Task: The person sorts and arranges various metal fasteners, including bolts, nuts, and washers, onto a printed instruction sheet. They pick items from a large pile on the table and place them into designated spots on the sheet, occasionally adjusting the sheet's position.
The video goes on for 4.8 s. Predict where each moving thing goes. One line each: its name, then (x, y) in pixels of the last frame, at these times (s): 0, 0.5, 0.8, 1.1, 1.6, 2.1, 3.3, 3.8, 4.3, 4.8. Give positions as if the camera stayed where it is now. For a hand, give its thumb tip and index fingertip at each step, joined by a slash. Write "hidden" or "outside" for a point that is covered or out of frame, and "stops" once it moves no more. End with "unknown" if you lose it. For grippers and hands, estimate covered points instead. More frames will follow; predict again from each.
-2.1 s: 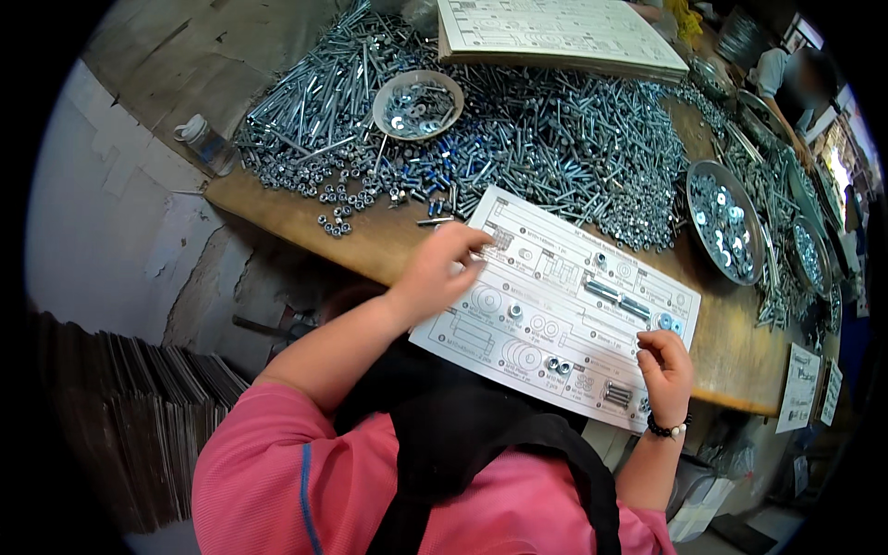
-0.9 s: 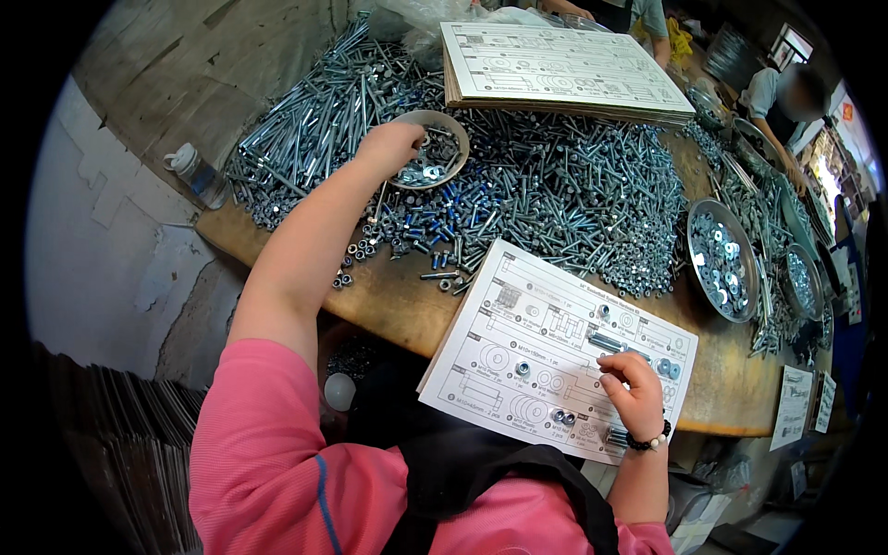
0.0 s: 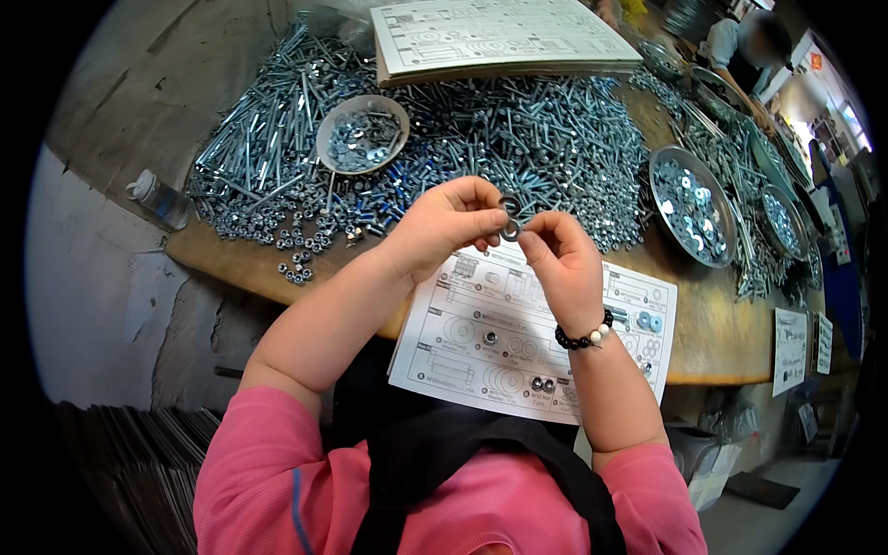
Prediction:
flat metal washer: (511, 230) (604, 262) (591, 272) stops
flat metal washer: (509, 205) (524, 250) (519, 290) (530, 343) (526, 345) (529, 345) hidden hidden hidden (530, 348)
short blue-tipped bolts: hidden hidden hidden hidden hidden hidden (361, 247) (354, 250) (351, 243) (382, 218)
short blue-tipped bolts: hidden hidden hidden hidden hidden hidden (389, 221) (374, 253) (373, 257) (423, 229)
left hand: (503, 216)/(498, 208) (514, 259)/(510, 252) (506, 295)/(505, 287) (514, 345)/(513, 340) (492, 346)/(507, 342) (492, 340)/(511, 332) (371, 258)/(361, 234) (355, 260)/(355, 244) (349, 246)/(353, 237) (384, 226)/(383, 215)
right hand: (520, 237)/(525, 237) (603, 261)/(610, 261) (592, 278)/(601, 277) (563, 320)/(565, 317) (548, 362)/(536, 352) (550, 353)/(539, 343) (402, 221)/(400, 222) (381, 248)/(383, 250) (380, 252)/(377, 251) (429, 231)/(421, 225)

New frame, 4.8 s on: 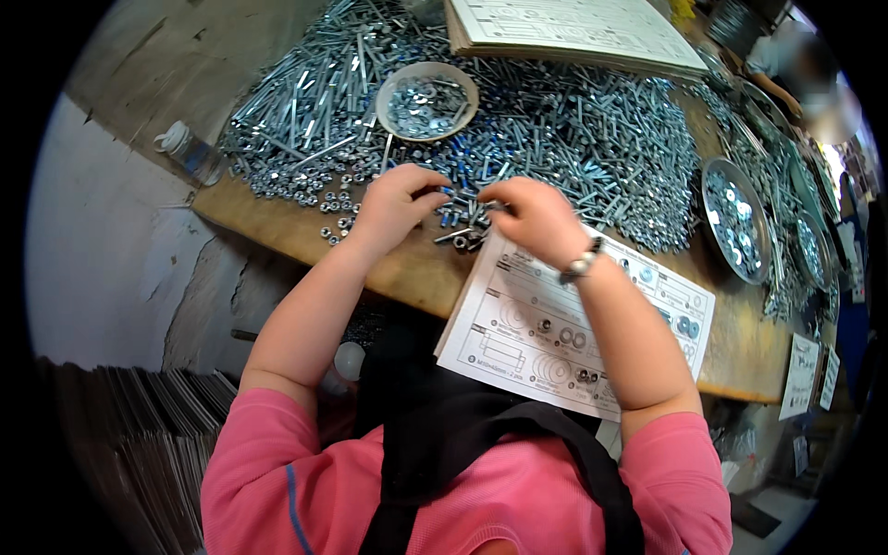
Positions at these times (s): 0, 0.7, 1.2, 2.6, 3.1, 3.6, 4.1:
short blue-tipped bolts: (445, 190) (567, 275) (570, 280) (591, 281) stops
short blue-tipped bolts: (487, 207) (596, 281) (592, 282) (601, 286) stops
left hand: (445, 199)/(444, 187) (555, 272)/(573, 256) (566, 297)/(574, 273) (582, 285)/(591, 256) (322, 143)/(322, 140) (335, 130)/(322, 133) (294, 126)/(292, 126)
right hand: (495, 210)/(485, 202) (605, 298)/(611, 284) (600, 280)/(605, 267) (613, 298)/(612, 286) (618, 307)/(616, 285) (594, 305)/(592, 283) (589, 304)/(586, 284)

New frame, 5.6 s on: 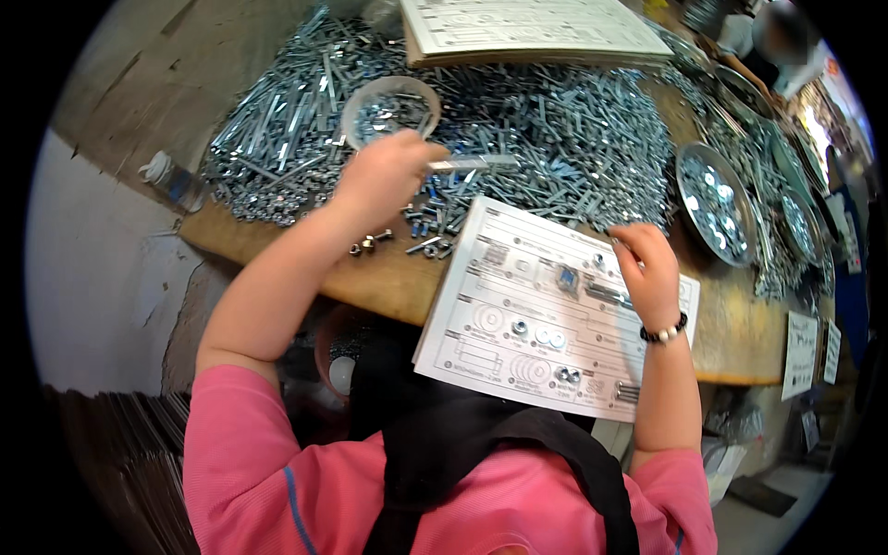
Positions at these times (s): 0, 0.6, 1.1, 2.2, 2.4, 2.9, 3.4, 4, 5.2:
long steel bolt: (465, 161) (527, 239) stops
long steel bolt: (447, 166) (529, 207) (524, 219) (641, 312) (649, 348) (671, 378) (679, 379) (629, 363) (793, 392)
left hand: (412, 169)/(433, 151) (484, 212)/(497, 199) (480, 225)/(486, 214) (565, 294)/(567, 281) (569, 332)/(572, 317) (553, 348)/(563, 336) (554, 348)/(562, 337) (537, 321)/(549, 309) (465, 213)/(475, 198)
right hand: (616, 249)/(613, 235) (586, 248)/(586, 246) (588, 250)/(587, 249) (635, 309)/(641, 298) (652, 350)/(656, 343) (666, 364)/(667, 359) (662, 367)/(667, 356) (644, 371)/(648, 363) (673, 405)/(677, 392)

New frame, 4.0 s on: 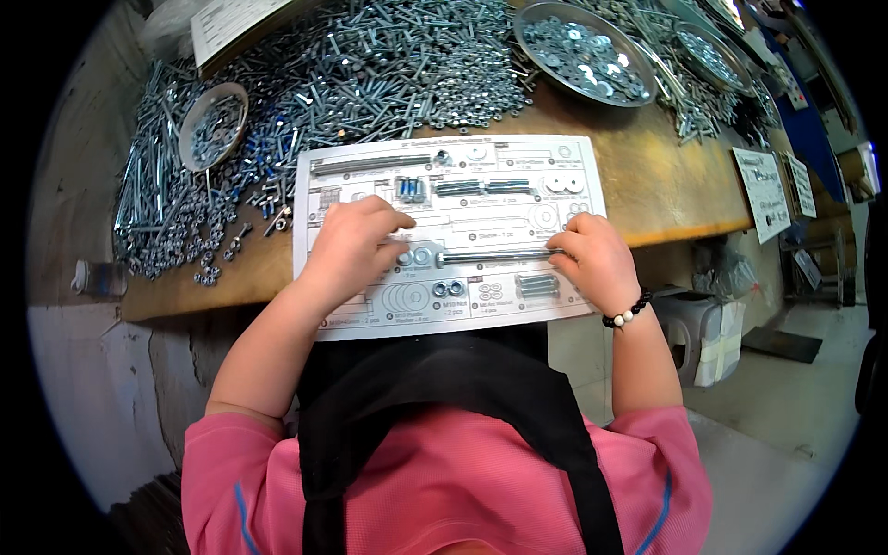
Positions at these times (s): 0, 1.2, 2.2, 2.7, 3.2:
printed instruction sheet: (451, 233) (450, 229) (581, 237) (644, 230) (670, 213)
long steel bolt: (497, 255) (762, 231) stops
left hand: (397, 247)/(404, 229) (304, 174)/(312, 156) (468, 172)/(473, 139) (548, 183)/(548, 149) (450, 205)/(462, 207)
right hand: (558, 257)/(558, 246) (620, 284)/(620, 268) (676, 293)/(667, 274) (693, 280)/(686, 262) (709, 259)/(704, 250)

